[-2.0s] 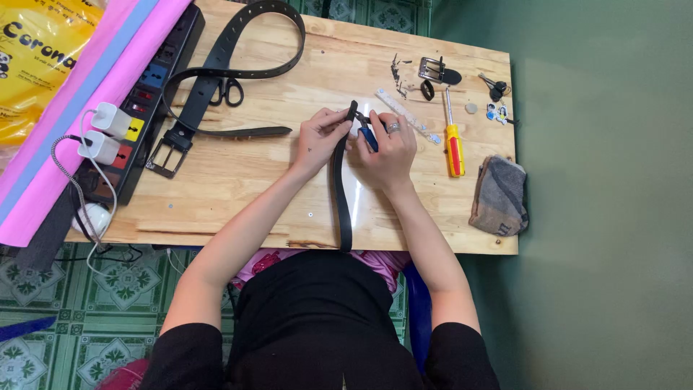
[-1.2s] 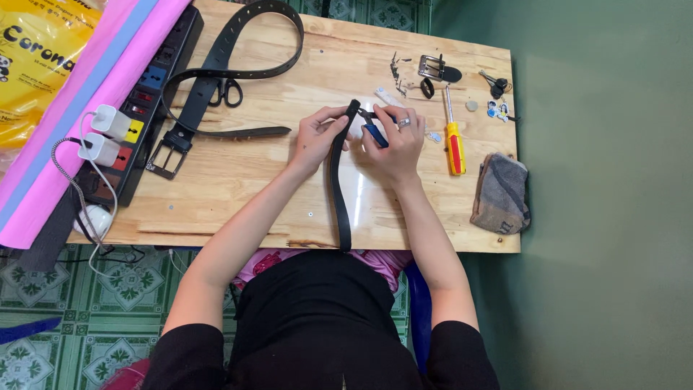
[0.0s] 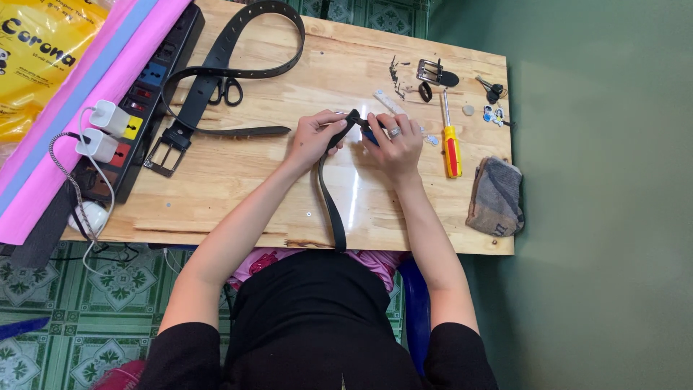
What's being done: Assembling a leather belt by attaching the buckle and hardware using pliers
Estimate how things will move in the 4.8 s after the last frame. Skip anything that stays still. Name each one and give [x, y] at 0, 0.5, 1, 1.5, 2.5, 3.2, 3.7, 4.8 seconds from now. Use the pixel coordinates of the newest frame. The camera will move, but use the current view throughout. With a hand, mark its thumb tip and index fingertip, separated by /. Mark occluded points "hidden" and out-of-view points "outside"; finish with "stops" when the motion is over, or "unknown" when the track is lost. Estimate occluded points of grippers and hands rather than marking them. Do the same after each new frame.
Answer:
black leather strap without buckle: [322, 182] [325, 182] [326, 181] [322, 182] [338, 181] [341, 179] [342, 178] [348, 179]
left hand: [345, 122]/[349, 116] [347, 122]/[352, 115] [348, 119]/[352, 113] [347, 123]/[352, 115] [351, 123]/[352, 114] [356, 126]/[354, 111] [351, 124]/[348, 103] [352, 132]/[343, 103]

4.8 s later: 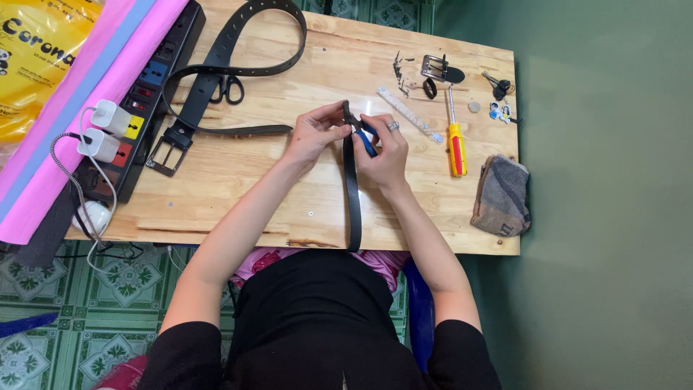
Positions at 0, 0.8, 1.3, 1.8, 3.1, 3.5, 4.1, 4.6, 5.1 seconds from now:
black leather strap without buckle: [351, 179] [349, 177] [350, 178] [351, 178] [342, 180] [341, 181] [345, 184] [345, 180] [333, 185]
blue-handled cutting pliers: [365, 134] [367, 130] [366, 133] [384, 125] [374, 129] [371, 128] [364, 138] [372, 133] [370, 136]
left hand: [355, 130]/[346, 101] [351, 125]/[345, 102] [352, 126]/[345, 105] [352, 123]/[347, 107] [330, 110]/[337, 119] [329, 109]/[336, 120] [335, 115]/[336, 121] [336, 113]/[346, 119] [350, 123]/[348, 121]
right hand: [354, 134]/[361, 116] [357, 130]/[363, 113] [355, 133]/[360, 117] [373, 121]/[381, 108] [361, 129]/[370, 113] [359, 132]/[367, 114] [353, 139]/[364, 120] [363, 132]/[371, 114] [360, 135]/[363, 119]

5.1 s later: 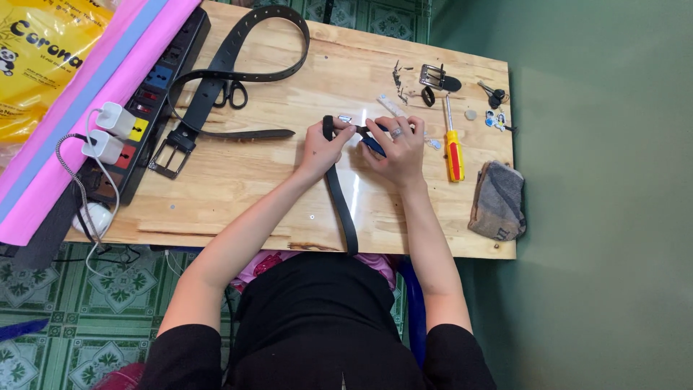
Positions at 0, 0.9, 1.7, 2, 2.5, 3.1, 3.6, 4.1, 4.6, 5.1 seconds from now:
black leather strap without buckle: [334, 186] [333, 187] [323, 196] [322, 190] [332, 190] [330, 192] [333, 189] stops
blue-handled cutting pliers: [372, 139] [383, 132] [381, 131] [384, 129] [395, 125] [390, 128] [392, 127] [380, 135] stops
left hand: [351, 126]/[349, 125] [341, 138]/[337, 121] [365, 150]/[365, 132] [360, 143]/[360, 131] [365, 151]/[374, 142] [365, 146]/[368, 146] [357, 134]/[362, 133] [352, 128]/[358, 124] stops
right hand: [362, 137]/[366, 121] [372, 131]/[383, 114] [368, 133]/[372, 118] [369, 132]/[373, 118] [382, 124]/[383, 115] [377, 133]/[377, 121] [378, 127]/[383, 114] [373, 135]/[376, 119] stops

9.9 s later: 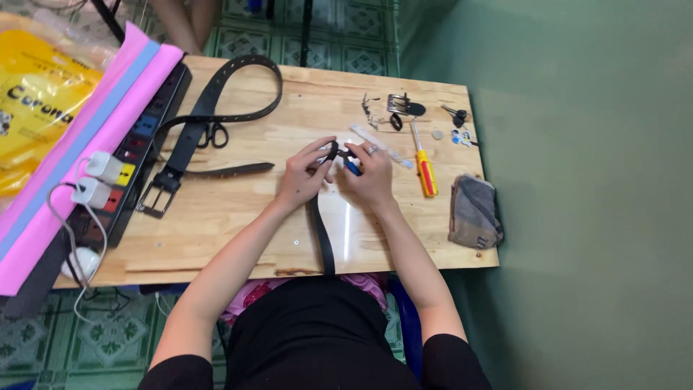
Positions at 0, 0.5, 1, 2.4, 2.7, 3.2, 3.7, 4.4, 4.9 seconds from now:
black leather strap without buckle: [314, 208] [317, 208] [316, 207] [323, 207] [323, 204] [327, 206] stops

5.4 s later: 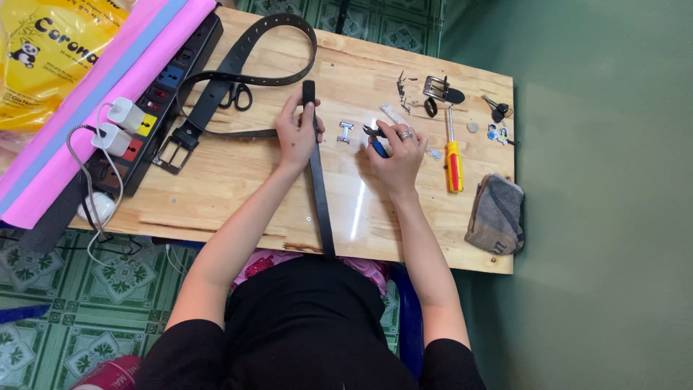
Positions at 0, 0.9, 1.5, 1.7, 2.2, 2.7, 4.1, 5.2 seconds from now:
black leather strap without buckle: [316, 171] [317, 190] [318, 188] [318, 188] [320, 187] [323, 186] [328, 187] [331, 186]
left hand: [308, 101]/[314, 93] [348, 138]/[356, 128] [347, 137]/[356, 128] stops

